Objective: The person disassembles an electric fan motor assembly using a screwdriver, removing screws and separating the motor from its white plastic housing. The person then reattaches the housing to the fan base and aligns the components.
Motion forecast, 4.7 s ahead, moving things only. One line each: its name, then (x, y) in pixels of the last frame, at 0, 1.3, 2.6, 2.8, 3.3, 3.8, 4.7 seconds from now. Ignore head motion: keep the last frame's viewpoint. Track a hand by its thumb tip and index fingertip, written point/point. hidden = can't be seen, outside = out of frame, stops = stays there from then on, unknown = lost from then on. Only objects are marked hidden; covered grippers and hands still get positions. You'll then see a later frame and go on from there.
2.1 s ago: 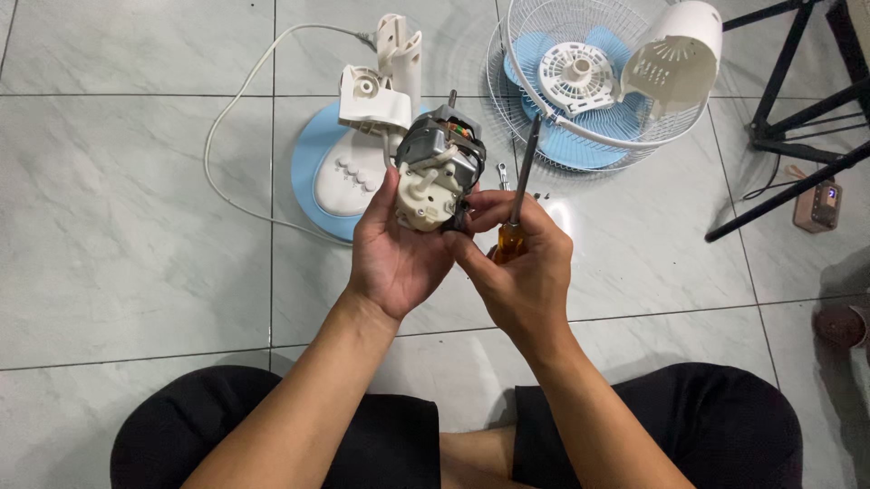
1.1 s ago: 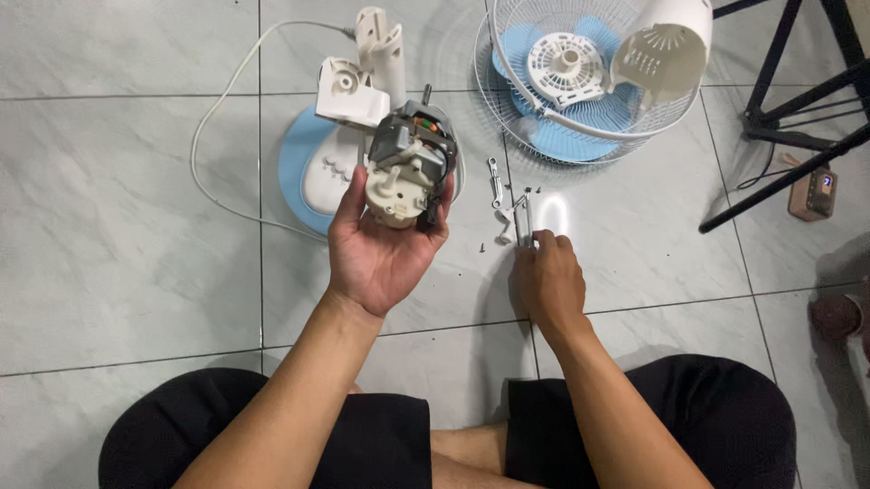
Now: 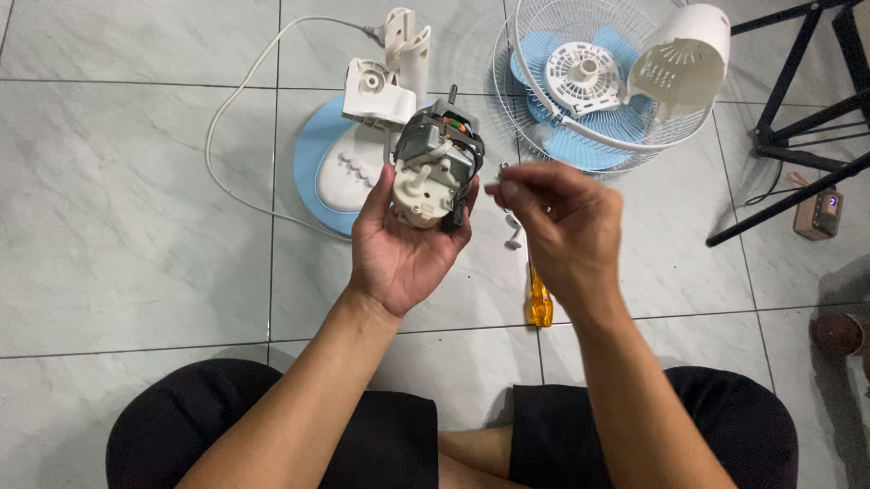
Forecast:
orange-handled screwdriver: (537, 283) (537, 283) (537, 283) (537, 283) (537, 283) (537, 283) (577, 241)
small metal screw: (489, 187) hidden hidden (440, 204) (439, 203) (437, 202) (442, 215)
right hand: (507, 191)/(507, 178) (456, 210)/(457, 192) (457, 207)/(450, 188) (460, 211)/(448, 187) (452, 207)/(448, 186) (478, 235)/(509, 200) (570, 252)/(570, 238)

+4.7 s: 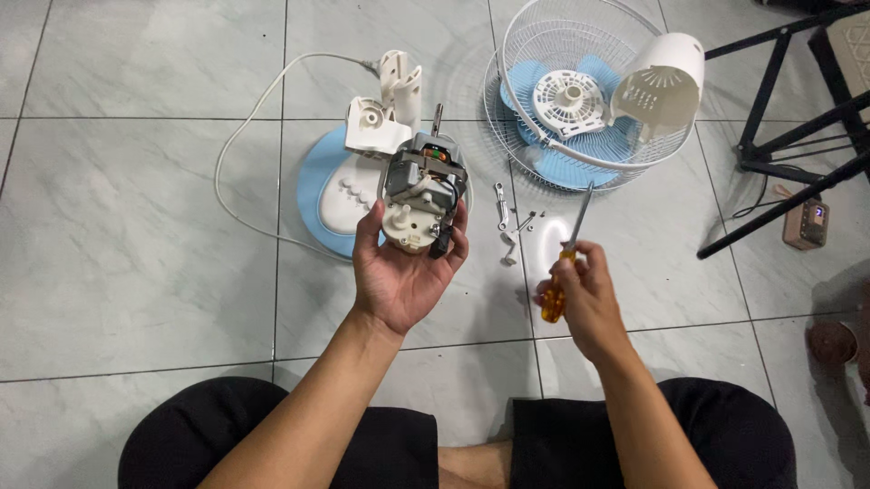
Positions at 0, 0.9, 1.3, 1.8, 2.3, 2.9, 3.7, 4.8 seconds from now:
orange-handled screwdriver: (567, 253) (576, 183) (598, 195) (567, 160) (521, 148) (501, 155) (399, 174) (416, 167)
right hand: (561, 263)/(562, 250) (609, 217)/(606, 200) (640, 199)/(620, 185) (598, 144)/(714, 84) (549, 128)/(689, 45) (534, 140)/(686, 42) (528, 91)/(544, 53) (528, 85)/(528, 47)

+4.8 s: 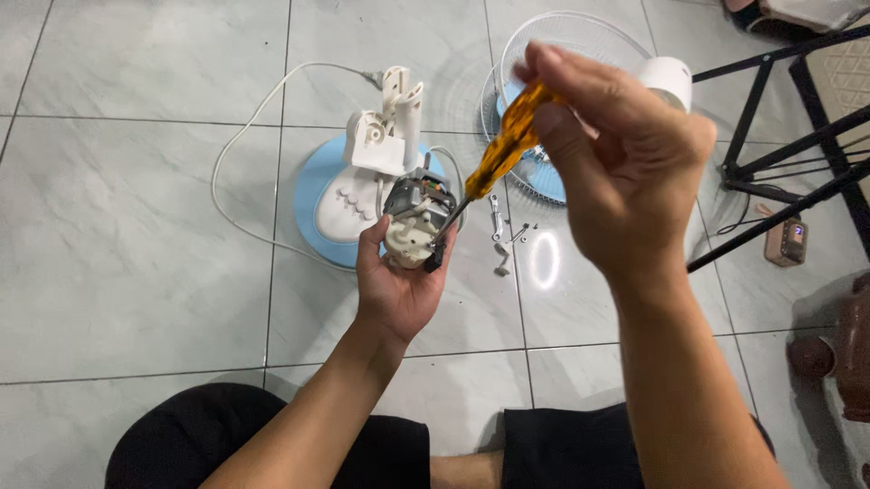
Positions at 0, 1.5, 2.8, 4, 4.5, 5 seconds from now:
right hand: (539, 109)/(540, 75) (524, 112)/(525, 78) (525, 111)/(518, 80) (531, 125)/(532, 90) (533, 121)/(527, 83) (511, 133)/(517, 66)

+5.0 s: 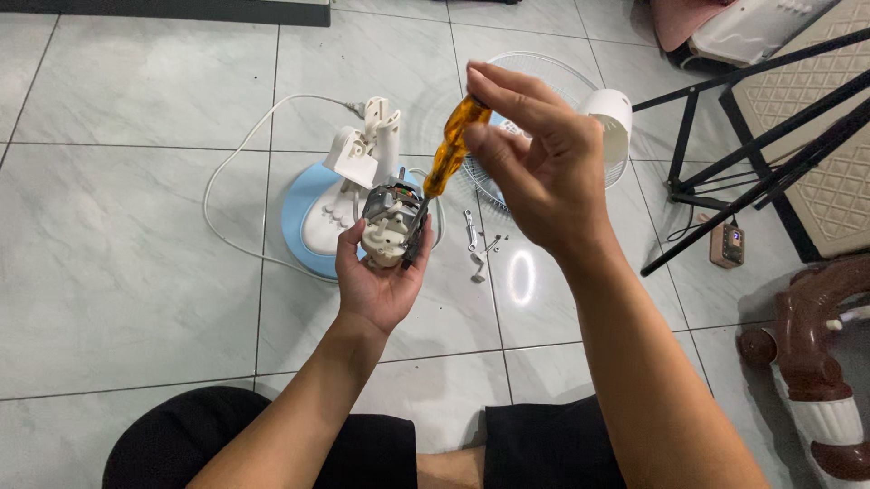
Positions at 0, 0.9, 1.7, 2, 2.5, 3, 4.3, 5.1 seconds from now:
orange-handled screwdriver: (434, 185) (443, 187) (486, 237) (461, 254) (476, 228) (485, 163) (467, 170) (450, 188)
left hand: (359, 218)/(392, 203) (368, 221)/(406, 204) (365, 222)/(409, 198) (365, 223)/(419, 200) (366, 221)/(410, 202) (368, 219)/(408, 201) (370, 219)/(407, 205) (366, 225)/(399, 209)
right hand: (469, 135)/(471, 83) (453, 152)/(478, 85) (438, 251)/(461, 228) (414, 271)/(432, 254) (457, 243)/(463, 208) (492, 152)/(602, 70) (456, 175)/(532, 88) (463, 150)/(498, 105)

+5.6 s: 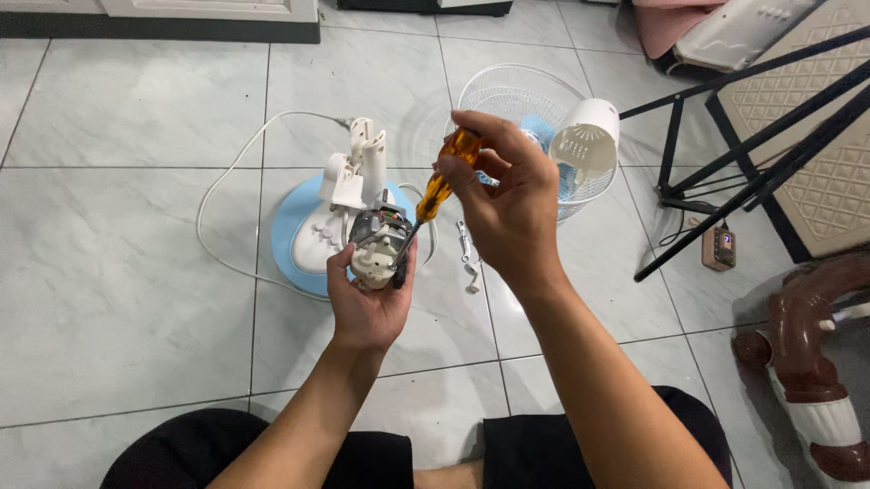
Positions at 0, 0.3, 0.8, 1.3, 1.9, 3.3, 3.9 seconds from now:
orange-handled screwdriver: (427, 209) (423, 210) (419, 210) (417, 211) (414, 207) (500, 192) (545, 272)
right hand: (440, 163)/(450, 119) (442, 159)/(441, 116) (438, 153)/(436, 112) (437, 153)/(443, 112) (438, 155)/(443, 115) (540, 175)/(534, 170) (545, 293)/(530, 271)

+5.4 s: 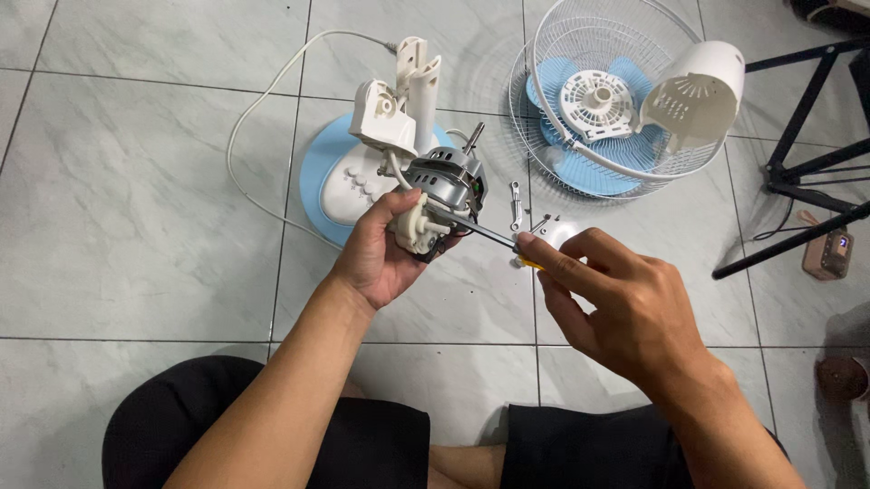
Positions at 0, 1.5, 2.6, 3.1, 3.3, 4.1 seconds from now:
orange-handled screwdriver: (525, 253) (554, 261) (520, 279) (528, 278) (542, 272) (523, 270)
right hand: (544, 275)/(517, 239) (556, 275)/(538, 249) (535, 297)/(509, 268) (541, 294)/(521, 264) (553, 292)/(534, 262) (541, 290)/(519, 266)

